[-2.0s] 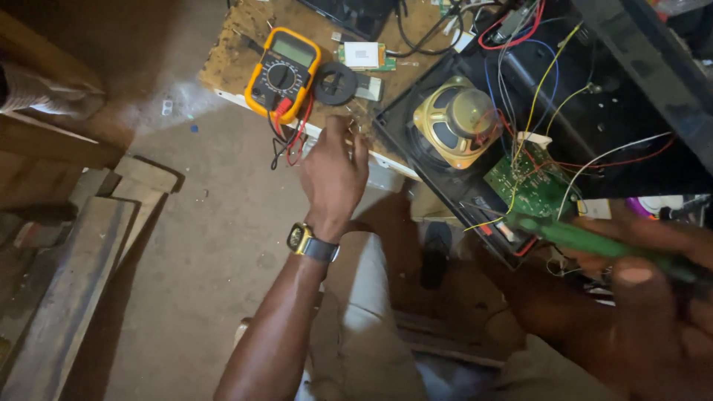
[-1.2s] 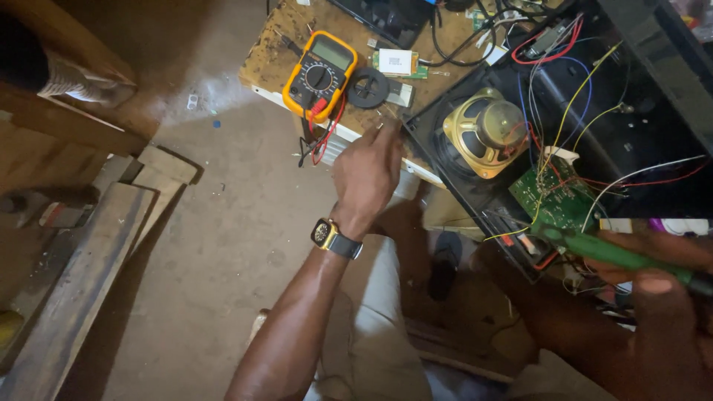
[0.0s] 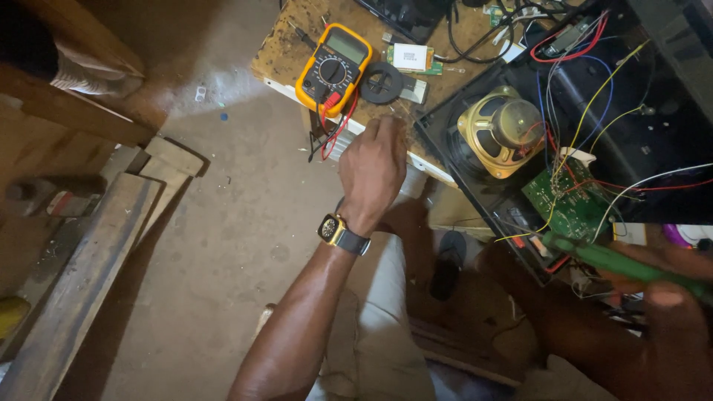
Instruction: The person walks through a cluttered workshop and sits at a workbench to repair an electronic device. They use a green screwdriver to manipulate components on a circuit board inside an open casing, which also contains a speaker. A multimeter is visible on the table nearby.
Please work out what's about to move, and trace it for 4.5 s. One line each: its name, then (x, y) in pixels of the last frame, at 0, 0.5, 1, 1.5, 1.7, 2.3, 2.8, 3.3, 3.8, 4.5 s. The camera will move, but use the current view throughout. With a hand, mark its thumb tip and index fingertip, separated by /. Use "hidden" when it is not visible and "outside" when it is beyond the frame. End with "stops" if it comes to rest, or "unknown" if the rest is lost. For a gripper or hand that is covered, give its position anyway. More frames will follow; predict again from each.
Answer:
green screwdriver: (610, 260) (617, 258) (612, 257) (606, 259) (603, 257) (603, 257) (607, 262) (608, 259) (597, 260) (588, 254)
left hand: (399, 133)/(396, 132) (388, 136)/(387, 131) (398, 138)/(398, 126) (395, 136)/(401, 125) (398, 133)/(400, 125) (388, 135)/(390, 126) (380, 130)/(389, 124) (384, 137)/(389, 130) (396, 131)/(391, 133) (398, 125)/(404, 128)
right hand: (666, 295)/(615, 275) (667, 279)/(652, 251) (673, 293)/(661, 248) (665, 281)/(640, 256) (665, 287)/(642, 256) (657, 289)/(647, 243) (656, 290)/(656, 259) (656, 283)/(634, 251) (645, 281)/(639, 255) (635, 279)/(633, 250)

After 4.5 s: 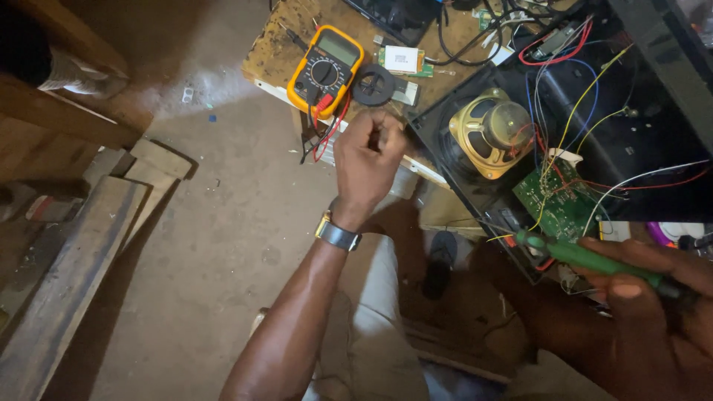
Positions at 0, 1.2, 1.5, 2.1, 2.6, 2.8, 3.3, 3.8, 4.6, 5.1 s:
green screwdriver: (580, 256) (526, 239) (529, 239) (526, 244) (527, 243) (524, 242) (522, 245) (524, 246) (531, 241) (567, 230)
small metal screw: hidden (450, 201) (451, 201) (451, 205) (452, 204) (451, 204) (451, 205) (452, 205) (456, 197) (483, 178)
left hand: (392, 130)/(398, 132) (447, 201)/(448, 184) (448, 201)/(455, 185) (448, 206)/(454, 189) (448, 208)/(454, 191) (449, 206)/(456, 190) (449, 204)/(457, 190) (450, 204)/(458, 189) (450, 209)/(464, 184) (374, 117)/(378, 120)
right hand: (627, 281)/(623, 252) (542, 264)/(536, 233) (543, 266)/(538, 235) (540, 268)/(533, 238) (545, 269)/(538, 239) (540, 268)/(532, 239) (534, 271)/(526, 248) (527, 267)/(534, 242) (536, 264)/(548, 238) (583, 251)/(596, 228)

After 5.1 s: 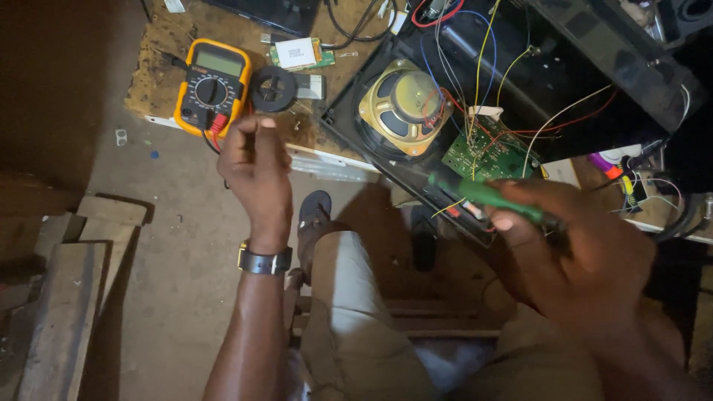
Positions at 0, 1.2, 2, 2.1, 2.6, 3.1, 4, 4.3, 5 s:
green screwdriver: (485, 195) (569, 181) (577, 185) (577, 188) (573, 187) (574, 188) (620, 171) (631, 182) (681, 188)
black plastic spoked wheel: (272, 89) (272, 89) (281, 104) (282, 104) (275, 91) (285, 121) (307, 131) (333, 132) (527, 188)
small metal screw: (392, 163) (460, 140) (464, 142) (464, 146) (462, 145) (463, 146) hidden hidden hidden
left hand: (271, 125)/(277, 127) (277, 127)/(280, 109) (278, 130)/(280, 119) (276, 132)/(278, 117) (261, 122)/(264, 111) (260, 122)/(266, 118) (277, 123)/(287, 128) (303, 134)/(308, 119) (508, 218)/(510, 201)
right hand: (503, 213)/(511, 186) (590, 201)/(614, 177) (598, 207)/(622, 184) (598, 209)/(622, 187) (596, 213)/(620, 184) (596, 210)/(620, 185) (650, 181)/(675, 169) (654, 193)/(675, 177) (696, 200)/outside

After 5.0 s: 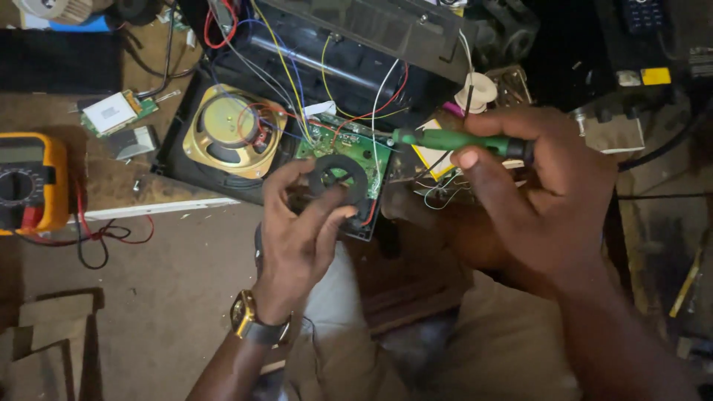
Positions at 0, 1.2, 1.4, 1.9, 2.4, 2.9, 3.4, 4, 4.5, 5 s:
green screwdriver: (451, 140) (460, 146) (459, 147) (460, 152) (462, 155) (461, 154) (460, 154) (466, 151) stops
black plastic spoked wheel: (338, 182) (352, 173) (351, 172) (354, 172) (350, 170) (351, 169) (355, 167) (363, 158) stops
left hand: (343, 212)/(344, 194) (365, 196)/(354, 178) (365, 196)/(352, 178) (366, 197)/(349, 172) (363, 195)/(346, 169) (366, 193)/(349, 162) (376, 187)/(349, 159) (384, 179)/(357, 151) (383, 176)/(358, 150) (390, 193)/(374, 186)
right hand: (466, 149)/(482, 122) (472, 154)/(483, 130) (473, 156)/(483, 132) (474, 161)/(486, 136) (478, 162)/(490, 139) (477, 164)/(490, 138) (478, 163)/(489, 139) (483, 162)/(497, 137) stops

